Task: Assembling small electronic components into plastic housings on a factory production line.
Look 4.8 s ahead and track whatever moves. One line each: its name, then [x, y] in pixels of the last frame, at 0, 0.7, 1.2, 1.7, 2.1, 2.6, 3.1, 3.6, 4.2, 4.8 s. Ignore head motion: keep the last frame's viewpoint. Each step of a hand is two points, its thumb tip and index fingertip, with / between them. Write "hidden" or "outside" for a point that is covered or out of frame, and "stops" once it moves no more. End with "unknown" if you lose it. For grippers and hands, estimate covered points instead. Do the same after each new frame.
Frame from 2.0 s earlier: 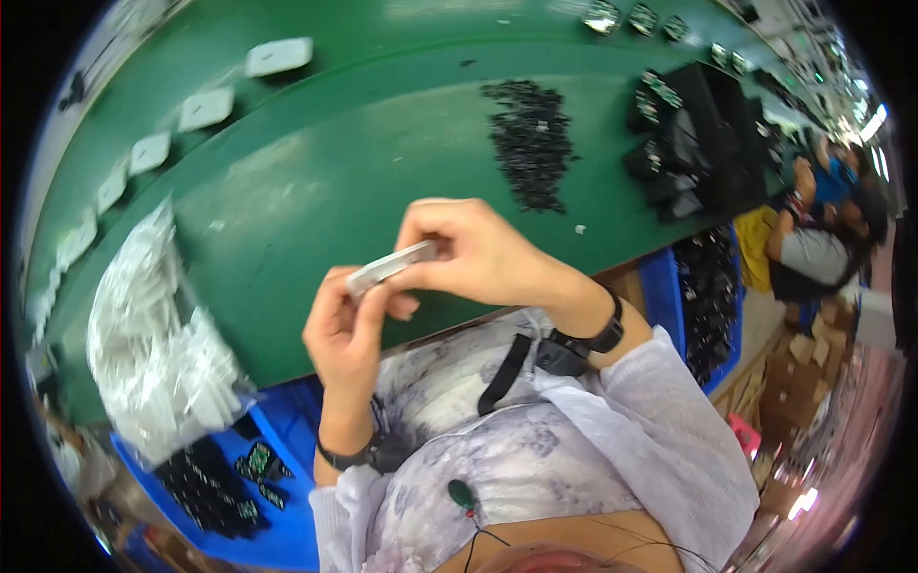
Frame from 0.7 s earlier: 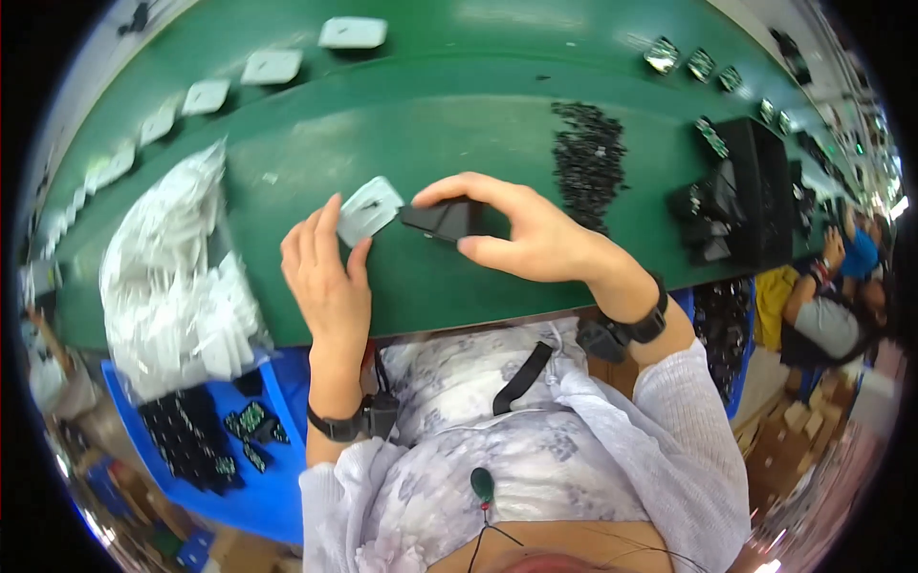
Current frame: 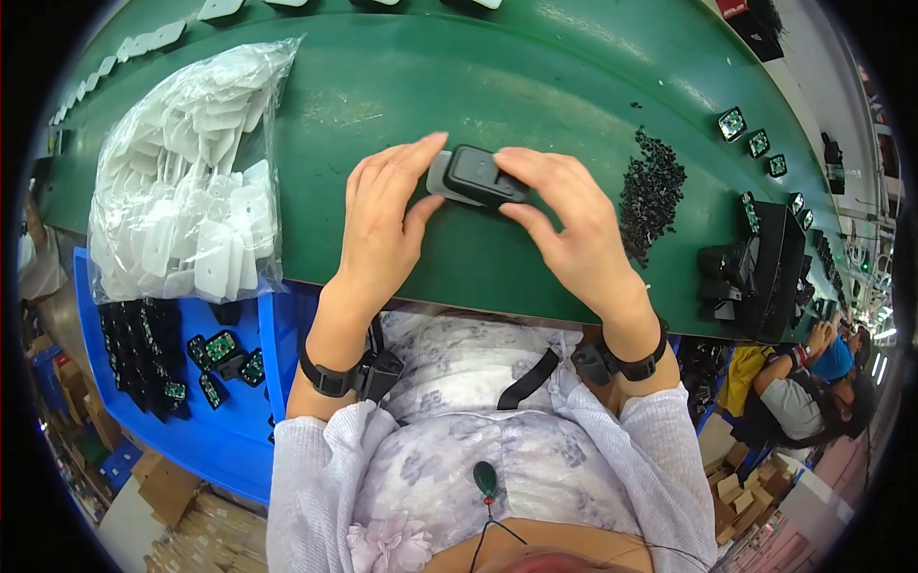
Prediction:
white plastic cover: [448, 178] [469, 174] [487, 172] [549, 79] [548, 10] [535, 9] outside stops
black housing with circuit board: [485, 176] [469, 181] [473, 134] [536, 47] [529, 34] [525, 25] [487, 15] stops
white plastic cover: hidden hidden hidden hidden hidden [224, 153] [494, 206] [472, 191] [489, 188] [516, 217]
left hand: [427, 196]/[447, 144] [422, 207]/[450, 165] [476, 192]/[468, 184] [301, 123]/[275, 108] [221, 152]/[212, 146] [188, 175]/[184, 174] [471, 195]/[474, 155] [451, 191]/[461, 172] [473, 187]/[470, 170] [513, 225]/[495, 172]
right hand: [516, 206]/[507, 160] [499, 203]/[476, 161] [486, 177]/[486, 116] [553, 73]/[572, 35] [542, 3]/outside outside [659, 134]/[662, 126] [604, 96]/[601, 89] [518, 207]/[526, 202] [545, 235]/[551, 232]

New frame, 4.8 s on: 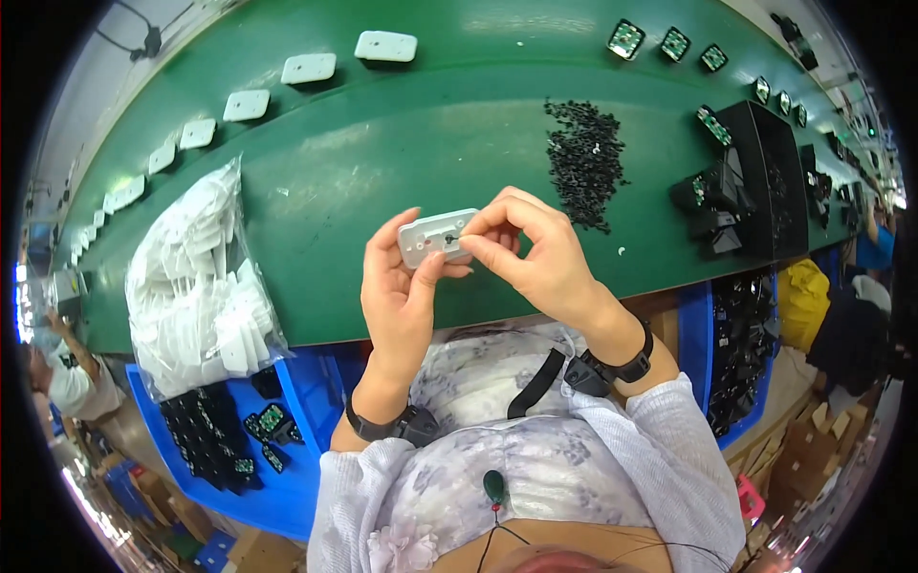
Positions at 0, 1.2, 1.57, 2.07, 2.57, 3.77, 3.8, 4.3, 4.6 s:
white plastic cover: [439, 238] [409, 228] [377, 238] [405, 218] hidden [350, 188] [346, 179] [430, 40] [436, 37]
black housing with circuit board: [625, 39] [625, 39] [610, 53] [476, 158] [406, 223] [343, 173] [344, 158] [415, 77] [440, 53]
small black pin: [452, 238] [397, 224] [372, 231] [410, 215] hidden hidden hidden hidden hidden
left hand: [438, 245]/[409, 207] [372, 214]/[382, 209] [350, 217]/[361, 199] [392, 245]/[383, 199] [369, 252]/[388, 209] [373, 211]/[358, 196] [362, 209]/[340, 192] [210, 266]/[195, 270] [194, 274]/[190, 278]
right hand: [470, 243]/[476, 238] [507, 139]/[519, 119] [592, 27]/[620, 25] [505, 164]/[480, 132] [443, 224]/[402, 199] [391, 158]/[382, 112] [393, 147]/[384, 99] [437, 25]/[443, 12] [433, 35]/[437, 28]

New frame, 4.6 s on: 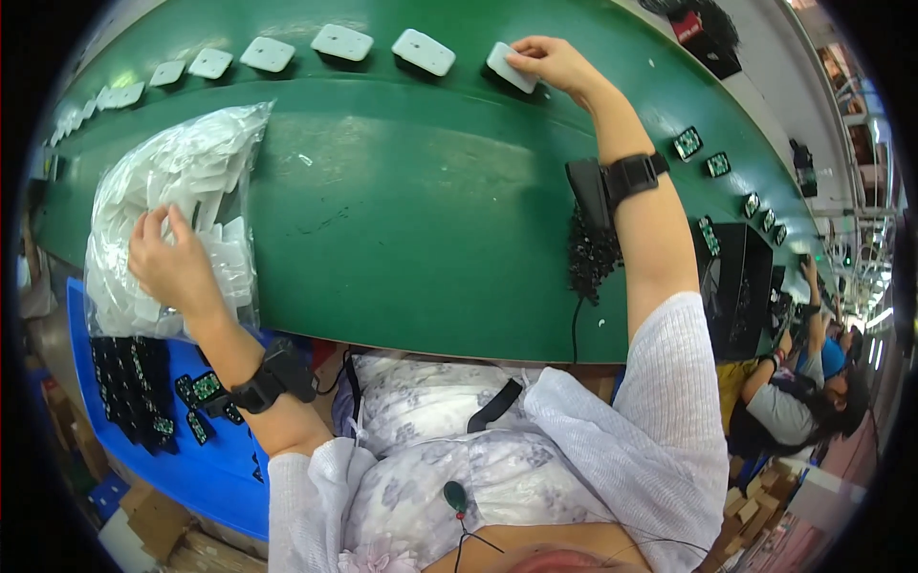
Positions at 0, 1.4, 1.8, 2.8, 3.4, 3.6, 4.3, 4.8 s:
white plastic cover: [512, 66] [474, 49] stops
black housing with circuit board: [506, 82] [466, 66] stops
white plastic cover: hidden [453, 247] [480, 213] [466, 232] [449, 257] [451, 245] [375, 229] [413, 237]
black housing with circuit board: [709, 236] [709, 236] [709, 236] [709, 236] [709, 236] [709, 236] [703, 205] [496, 207]
small black pin: hidden hidden [502, 224] [454, 248] [435, 266] [433, 241] [368, 220] [419, 235]
left hand: [172, 209]/[165, 211] [435, 253]/[432, 234] [461, 237]/[480, 219] [451, 256]/[452, 246] [412, 258]/[420, 254] [396, 223]/[410, 218] [385, 244]/[356, 194] [391, 255]/[392, 209]
right hand: [504, 59]/[506, 53] [570, 166]/[577, 161] [512, 235]/[519, 214] [471, 252]/[478, 249] [448, 276]/[472, 264] [463, 273]/[477, 267] [693, 218]/[705, 199] [502, 208]/[502, 175]

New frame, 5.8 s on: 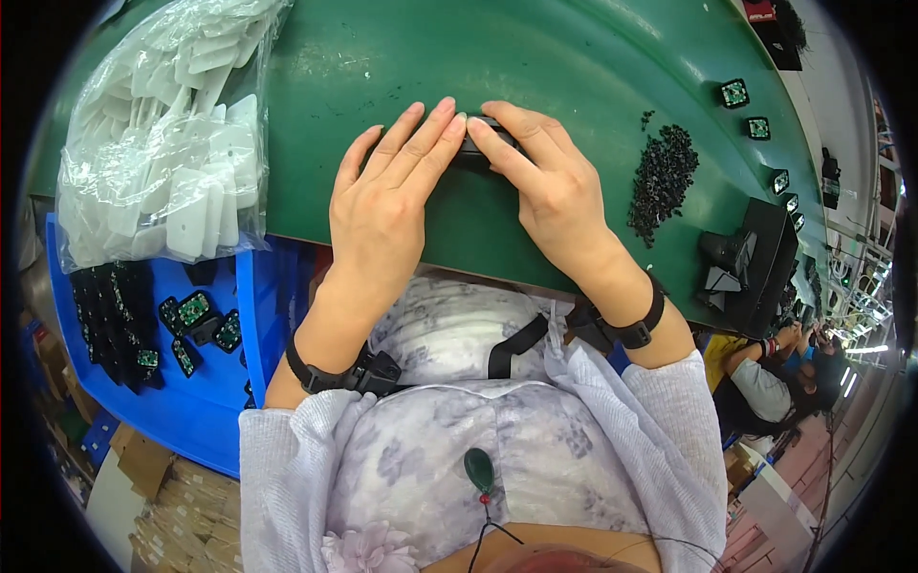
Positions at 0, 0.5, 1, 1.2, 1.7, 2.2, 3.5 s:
white plastic cover: [475, 126] [483, 116] [524, 97] [630, 36] outside outside outside
black housing with circuit board: [476, 142] [470, 84] [495, 62] outside [589, 10] outside outside
white plastic cover: hidden hidden hidden hidden hidden [265, 65] [555, 140]
left hand: [426, 171]/[459, 124] [455, 123]/[454, 113] [496, 119]/[493, 104] [317, 32]/[268, 20] [180, 91]/[165, 100] [220, 95]/[229, 70] [534, 169]/[545, 160]
right hand: [508, 160]/[476, 126] [524, 121]/[503, 69] [535, 91]/[547, 44] [645, 30]/[650, 4] outside outside [568, 174]/[572, 161]

